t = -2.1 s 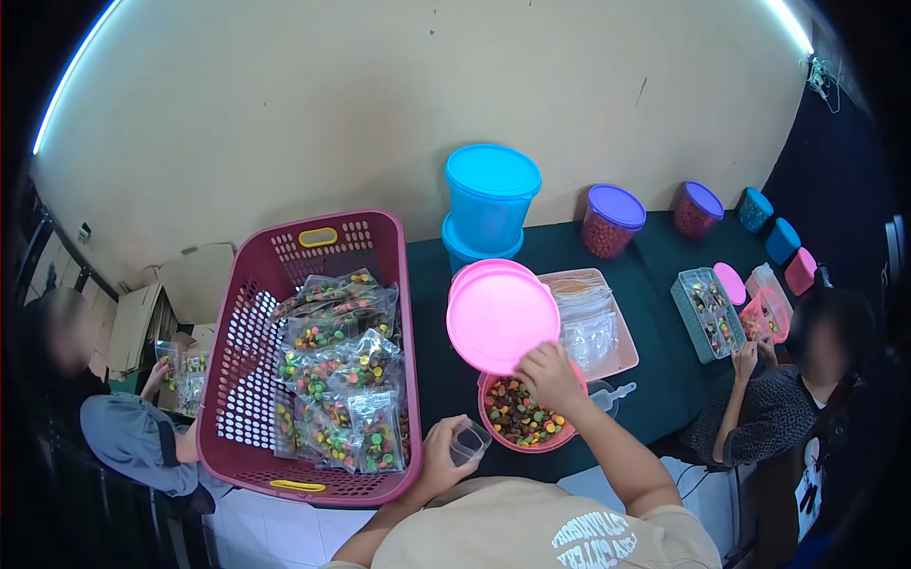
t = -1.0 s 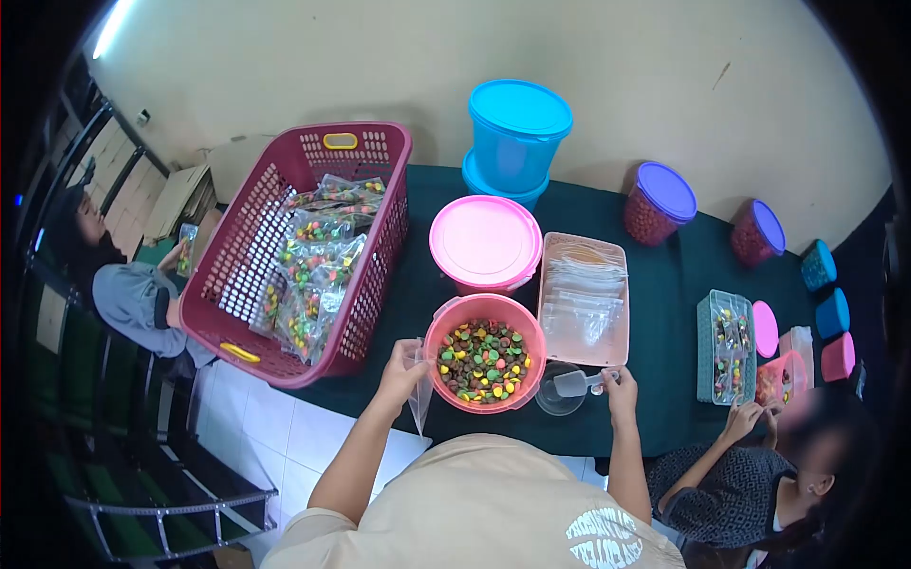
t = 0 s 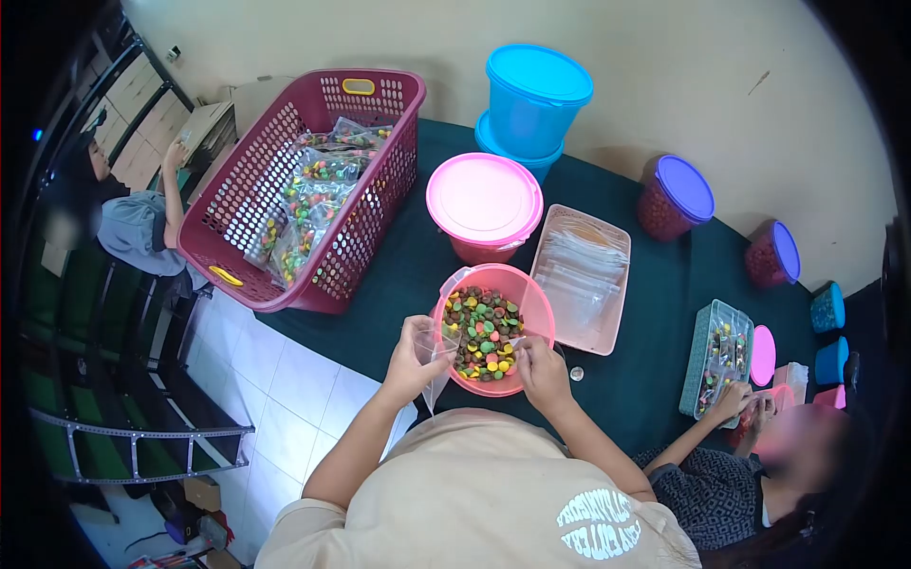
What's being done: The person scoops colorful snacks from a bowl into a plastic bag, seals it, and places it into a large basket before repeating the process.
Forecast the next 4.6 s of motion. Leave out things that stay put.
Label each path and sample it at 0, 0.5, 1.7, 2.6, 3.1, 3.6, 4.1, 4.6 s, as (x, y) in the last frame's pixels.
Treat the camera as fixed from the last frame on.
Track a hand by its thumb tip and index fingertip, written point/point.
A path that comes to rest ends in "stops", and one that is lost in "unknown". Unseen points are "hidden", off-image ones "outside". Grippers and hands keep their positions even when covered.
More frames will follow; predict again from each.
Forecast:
translucent plastic scoop: (520, 349) (474, 349) (506, 334) (506, 332) (491, 286) (441, 331) (467, 329) (459, 320)
clear zip bag: (434, 363) (421, 350) (400, 329) (403, 316) (394, 306) (395, 310) (408, 308) (413, 325)
left hand: (453, 357)/(432, 325) (439, 351)/(426, 314) (421, 325)/(408, 297) (422, 323)/(408, 293) (409, 313)/(400, 276) (410, 311)/(403, 281) (412, 327)/(408, 279) (422, 351)/(432, 298)
right hand: (521, 352)/(523, 346) (489, 347)/(489, 345) (546, 307)/(540, 316) (552, 310)/(542, 316) (500, 299)/(500, 291) (448, 333)/(448, 331) (502, 305)/(506, 303) (505, 292)/(508, 291)

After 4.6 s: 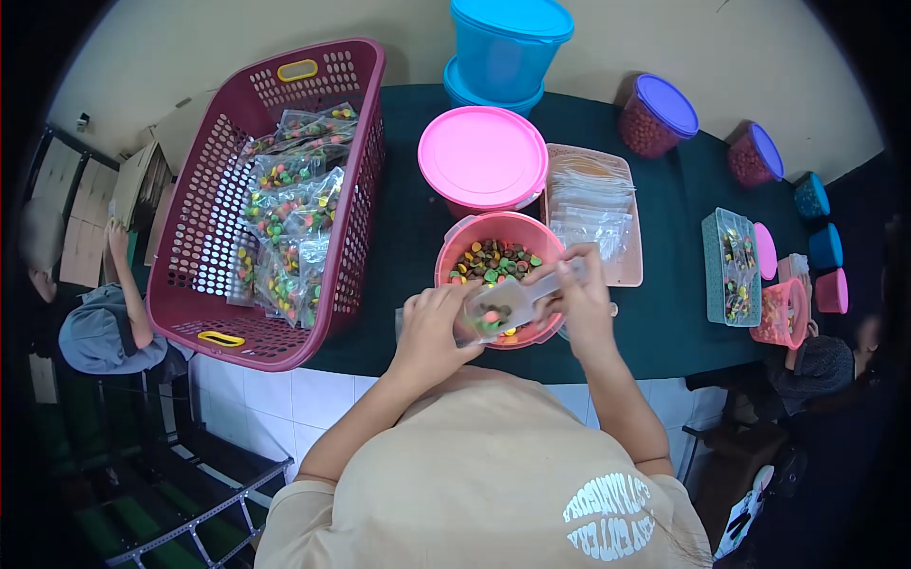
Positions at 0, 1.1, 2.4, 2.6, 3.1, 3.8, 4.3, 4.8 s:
translucent plastic scoop: (512, 302) (496, 318) (525, 327) (536, 327) (516, 313) (523, 328) (518, 352) (472, 305)
clear zip bag: (463, 321) (439, 320) (473, 320) (471, 324) (447, 317) (485, 336) (484, 354) (425, 340)
left hand: (479, 345)/(476, 286) (459, 322)/(439, 286) (493, 318)/(480, 289) (496, 325)/(480, 291) (473, 327)/(451, 285) (495, 349)/(490, 299) (504, 377)/(520, 323) (451, 343)/(430, 306)
right hand: (563, 261)/(562, 258) (504, 319)/(506, 313) (528, 346)/(530, 334) (540, 335)/(539, 327) (554, 303)/(553, 304) (544, 310)/(546, 307) (548, 357)/(542, 349) (491, 337)/(480, 330)

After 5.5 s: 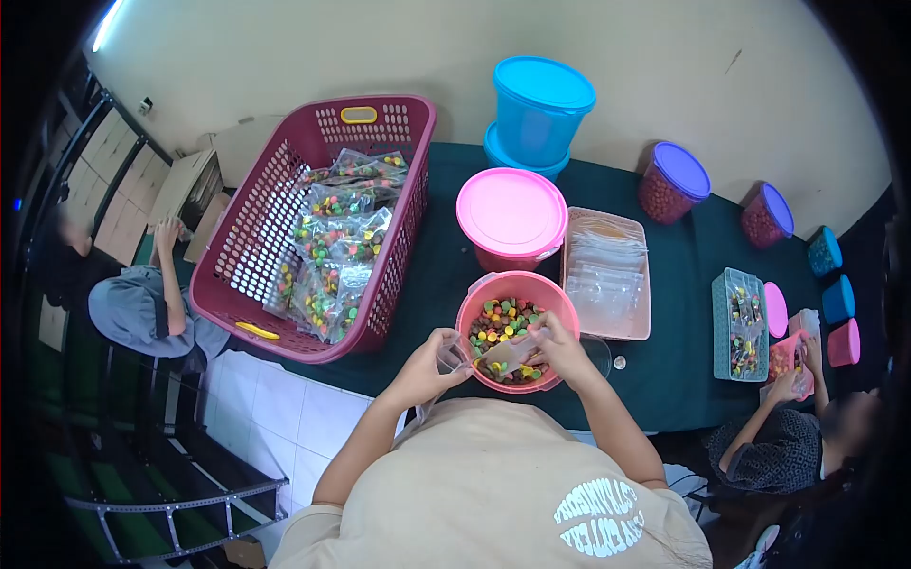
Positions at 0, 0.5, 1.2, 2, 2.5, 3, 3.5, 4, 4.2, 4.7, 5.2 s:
translucent plastic scoop: (514, 353) (503, 346) (491, 325) (526, 366) (543, 320) (501, 368) (524, 355) (526, 319) (503, 360) (518, 361) (543, 338)
clear zip bag: (447, 364) (441, 362) (452, 359) (426, 358) (445, 337) (454, 371) (478, 363) (470, 344) (470, 343) (471, 343) (488, 356)
left hand: (470, 374)/(458, 339) (463, 373)/(448, 332) (480, 363)/(465, 326) (416, 344)/(460, 310) (455, 356)/(454, 307) (471, 362)/(450, 327) (498, 375)/(482, 330) (491, 359)/(479, 317) (490, 353)/(478, 311) (488, 355)/(477, 317) (497, 369)/(486, 321)
right hand: (532, 331)/(532, 332) (531, 320)/(531, 321) (538, 301)/(537, 302) (561, 424)/(562, 409) (542, 341)/(546, 327) (517, 377)/(523, 372) (560, 344)/(561, 344) (533, 342)/(532, 334) (517, 375)/(516, 368) (557, 339)/(559, 337) (595, 314)/(596, 311)

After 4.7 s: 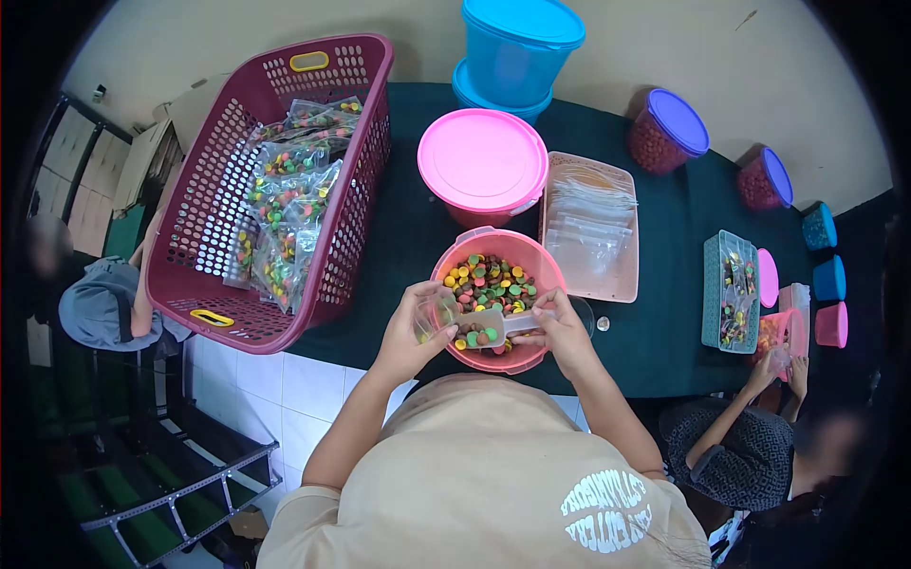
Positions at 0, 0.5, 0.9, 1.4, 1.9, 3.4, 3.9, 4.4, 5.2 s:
round pink bucket lid: (483, 161) (483, 161) (483, 161) (483, 161) (483, 161) (492, 298) (484, 281) stops
translucent plastic scoop: (491, 327) (518, 308) (511, 351) (628, 334) (577, 331) (585, 334) stops
clear zip bag: (434, 317) (453, 333) (472, 370) (460, 352) (401, 333) (417, 343) (502, 396) (568, 380) (577, 381)
left hand: (454, 330)/(441, 286) (464, 346)/(449, 293) (507, 389)/(526, 313) (484, 373)/(496, 295) (429, 339)/(418, 285) (445, 358)/(437, 305) (504, 422)/(511, 371) (549, 380)/(549, 372) (575, 383)/(571, 377)
right hand: (534, 309)/(535, 305) (577, 287)/(579, 283) (558, 367)/(550, 355) (674, 321)/(672, 315) (616, 319)/(626, 310) (495, 378)/(495, 366) (514, 406)/(508, 363) (581, 389)/(583, 378) (574, 392)/(581, 383)

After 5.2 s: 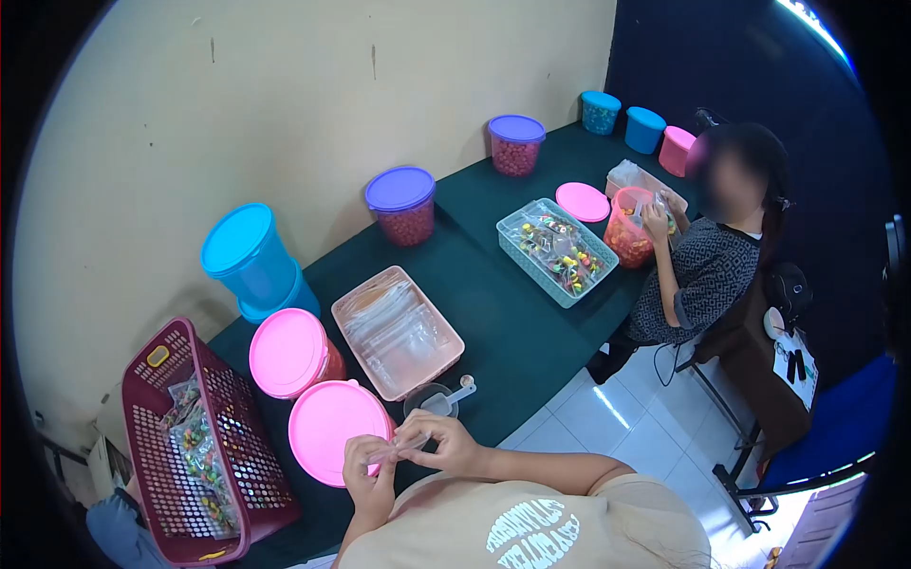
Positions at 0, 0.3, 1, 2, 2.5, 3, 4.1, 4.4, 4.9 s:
clear zip bag: (397, 450) (381, 461) (403, 444) (390, 427) (380, 441) (373, 423) (208, 490) (206, 464) (206, 464)
left hand: (397, 452)/(389, 451) (385, 466)/(377, 466) (376, 468)/(369, 470) (359, 468)/(348, 457) (322, 465)/(320, 462) (309, 459)/(318, 446) (172, 505)/(164, 493) (163, 504)/(140, 487) (167, 524)/(160, 507)
right hand: (404, 458)/(401, 449) (392, 468)/(388, 459) (398, 449)/(406, 442) (365, 447)/(360, 439) (365, 446)/(370, 433) (366, 439)/(355, 454) (181, 507)/(184, 482) (204, 523)/(187, 486) (290, 507)/(288, 499)

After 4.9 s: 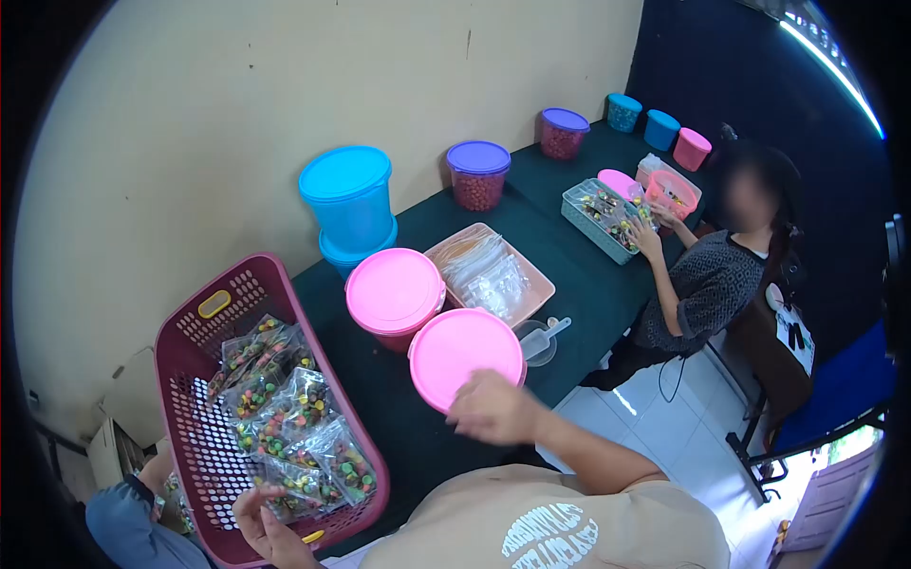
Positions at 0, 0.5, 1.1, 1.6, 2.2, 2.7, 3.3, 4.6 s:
clear zip bag: hidden (497, 295) (540, 277) (559, 303) (524, 344) (516, 355) (479, 401) (409, 437)
left hand: (262, 505)/(248, 483) (495, 354)/(485, 341) (544, 327)/(499, 309) (563, 316)/(537, 268) (536, 337)/(482, 322) (535, 349)/(471, 336) (515, 422)/(471, 366) (423, 441)/(393, 413)
right hand: (460, 431)/(457, 421) (509, 303)/(502, 278) (553, 276)/(555, 276) (599, 307)/(579, 302) (558, 310)/(543, 326) (544, 327)/(534, 336) (472, 401)/(466, 400) (486, 414)/(483, 407)

